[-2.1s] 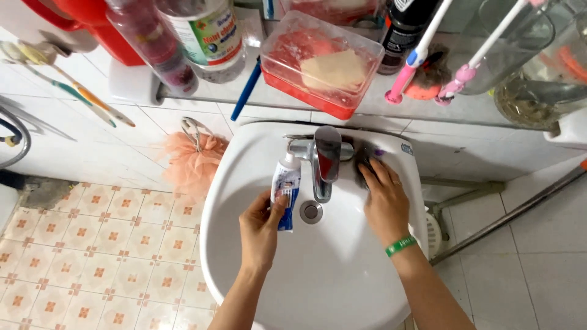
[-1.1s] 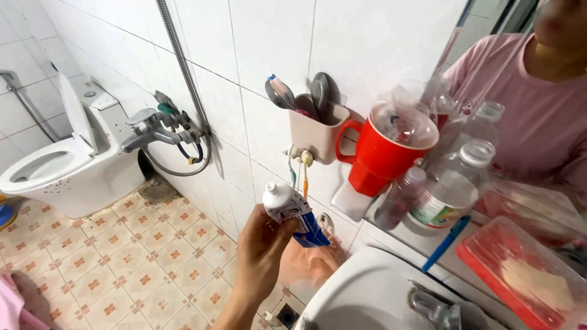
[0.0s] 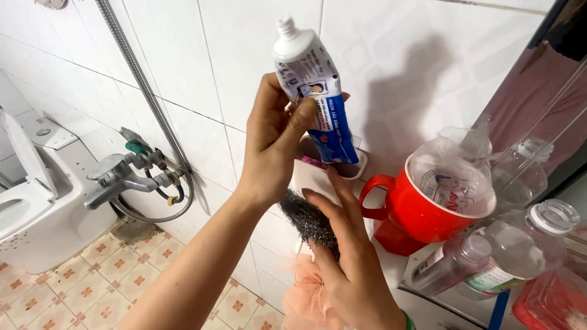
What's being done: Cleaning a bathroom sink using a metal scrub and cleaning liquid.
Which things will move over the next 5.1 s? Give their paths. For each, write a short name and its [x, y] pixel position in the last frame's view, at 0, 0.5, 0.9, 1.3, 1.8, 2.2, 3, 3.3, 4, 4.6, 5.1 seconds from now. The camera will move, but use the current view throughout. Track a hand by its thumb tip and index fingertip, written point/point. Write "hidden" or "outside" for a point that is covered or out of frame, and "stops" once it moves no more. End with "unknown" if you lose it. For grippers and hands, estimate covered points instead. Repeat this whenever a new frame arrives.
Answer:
white and blue toothpaste tube: [316, 92] [358, 122] [377, 154] [339, 108] [346, 103] [353, 105] [356, 140] hidden hidden hidden hidden
dark steel wool scrubber: [309, 223] [307, 211] [318, 209] [311, 211] [308, 213] [310, 216] outside [432, 308] outside [386, 284] outside
left hand: [307, 99]/[309, 85] [330, 102]/[332, 86] [349, 161]/[378, 138] [343, 118]/[344, 105] [341, 107]/[333, 92] [348, 115]/[339, 95] [281, 286]/[284, 278] outside outside outside outside
right hand: [315, 245]/[306, 195] [315, 234]/[309, 183] [318, 222]/[323, 171] [320, 231]/[312, 188] [323, 238]/[311, 194] [322, 239]/[312, 196] outside outside/[425, 304] outside [378, 303]/[376, 288] outside

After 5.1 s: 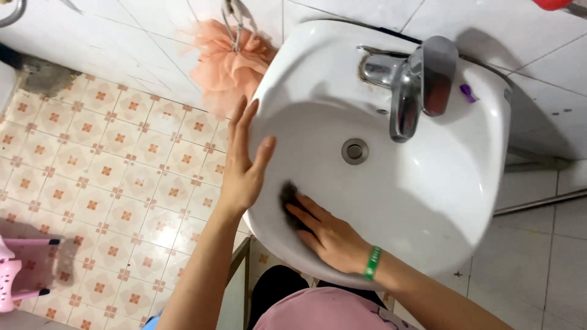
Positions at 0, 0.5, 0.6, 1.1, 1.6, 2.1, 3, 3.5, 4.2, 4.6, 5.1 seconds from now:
dark steel wool scrubber: [293, 204] [333, 136] [333, 133] [296, 160] [304, 173] [308, 177] [365, 184] [368, 144] [363, 148] [334, 176] [388, 205]
left hand: [260, 133]/[250, 100] [287, 139]/[276, 106] [286, 140]/[277, 108] [289, 137]/[279, 107] [290, 139]/[279, 110] [288, 139]/[280, 122] [294, 144]/[289, 123] [338, 175]/[349, 142] [324, 167]/[335, 150] [325, 154]/[327, 141] [337, 159]/[336, 139]
right hand: [303, 235]/[294, 207] [325, 170]/[334, 137] [327, 165]/[329, 133] [292, 192]/[294, 160] [300, 201]/[306, 171] [304, 204]/[308, 174] [358, 205]/[363, 188] [362, 165]/[353, 149] [356, 169]/[346, 147] [320, 190]/[323, 166] [378, 227]/[372, 205]

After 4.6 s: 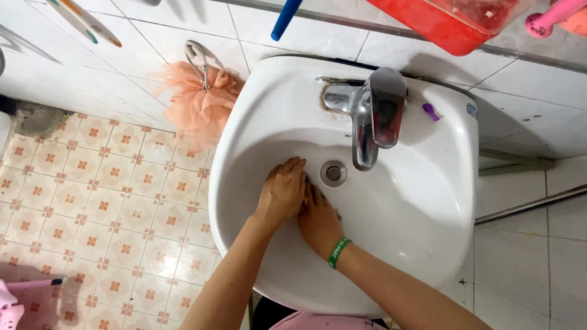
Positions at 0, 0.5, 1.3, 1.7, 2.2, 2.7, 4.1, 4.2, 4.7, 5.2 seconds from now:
dark steel wool scrubber: [314, 196] [370, 219] [413, 244] [431, 249] [427, 229] [425, 201] [386, 141] [369, 153] [373, 151] [377, 149]
left hand: [300, 176]/[302, 162] [312, 179]/[309, 159] [359, 215]/[367, 197] [382, 263]/[409, 235] [386, 241]/[409, 219] [386, 228]/[404, 198] [374, 174]/[374, 135] [361, 174]/[357, 138] [359, 168]/[358, 132] [358, 170]/[364, 143]
right hand: [303, 210]/[303, 186] [363, 243]/[355, 220] [396, 266]/[386, 244] [403, 258]/[411, 242] [403, 242]/[411, 227] [403, 218]/[407, 192] [389, 163]/[379, 142] [368, 163]/[358, 141] [373, 163]/[363, 140] [387, 162]/[377, 138]

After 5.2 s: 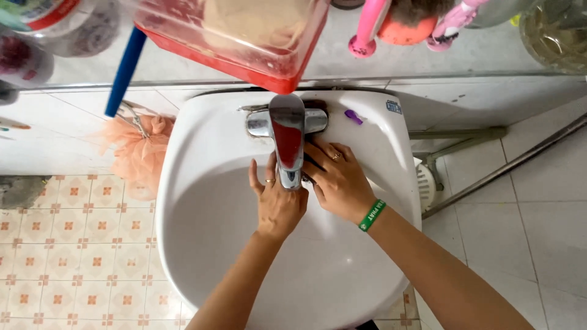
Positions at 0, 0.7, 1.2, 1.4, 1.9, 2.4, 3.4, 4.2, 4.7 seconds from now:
dark steel wool scrubber: [307, 167] [321, 160] [334, 153] [302, 158] [309, 164] [239, 158] [248, 165] [239, 193] [237, 128]
left hand: [299, 188]/[297, 162] [313, 177]/[314, 148] [326, 177]/[327, 142] [293, 184]/[291, 156] [307, 177]/[305, 147] [240, 178]/[230, 146] [249, 181]/[242, 150] [232, 196]/[240, 182] [222, 129]/[222, 103]
right hand: [316, 179]/[299, 159] [329, 181]/[316, 159] [338, 177]/[330, 154] [305, 181]/[295, 161] [319, 179]/[311, 157] [252, 186]/[241, 159] [251, 182]/[244, 158] [232, 223]/[237, 180] [294, 222]/[293, 199]

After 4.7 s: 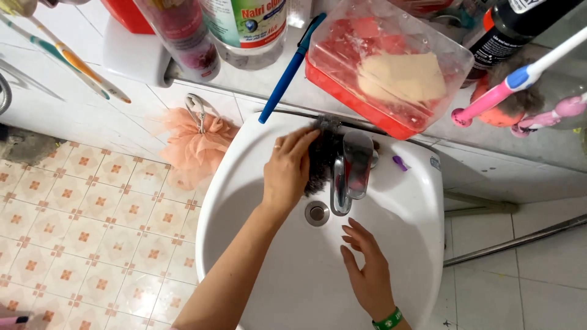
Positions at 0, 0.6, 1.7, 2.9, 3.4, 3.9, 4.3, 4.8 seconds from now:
dark steel wool scrubber: [321, 154] [323, 155] [329, 212] [381, 312] [273, 195] [254, 249] [345, 258] [266, 193]
left hand: [307, 152]/[315, 130] [310, 172]/[323, 151] [312, 217]/[325, 205] [367, 312]/[386, 305] [270, 208]/[279, 201] [239, 247]/[259, 246] [336, 264]/[358, 258] [258, 208]/[275, 193]
right hand: [343, 248]/[346, 227] [358, 191]/[360, 159] [361, 217]/[383, 171] [335, 224]/[333, 221] [340, 241]/[337, 232] [313, 210]/[308, 202] [320, 211]/[314, 202] [336, 213]/[336, 204]

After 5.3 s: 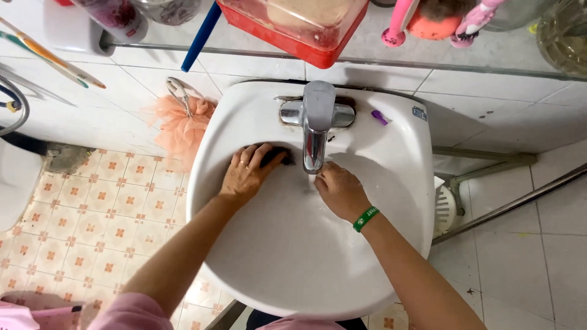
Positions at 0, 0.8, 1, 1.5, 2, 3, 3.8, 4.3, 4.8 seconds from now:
dark steel wool scrubber: [273, 157] [290, 147] [344, 146] [407, 150] [408, 147] [416, 159] [402, 248] [281, 213] [342, 182]
left hand: [262, 167]/[282, 152] [303, 155]/[305, 134] [337, 161]/[339, 136] [396, 159]/[403, 139] [401, 154]/[407, 135] [396, 171]/[408, 145] [390, 252]/[413, 233] [271, 216]/[292, 213] [332, 203]/[358, 180]
right hand: [318, 180]/[318, 176] [355, 221]/[359, 205] [344, 228]/[348, 210] [347, 239]/[357, 227] [364, 253]/[366, 228] [378, 253]/[376, 234] [439, 244]/[426, 234] [393, 229]/[384, 222] [383, 227]/[379, 221]

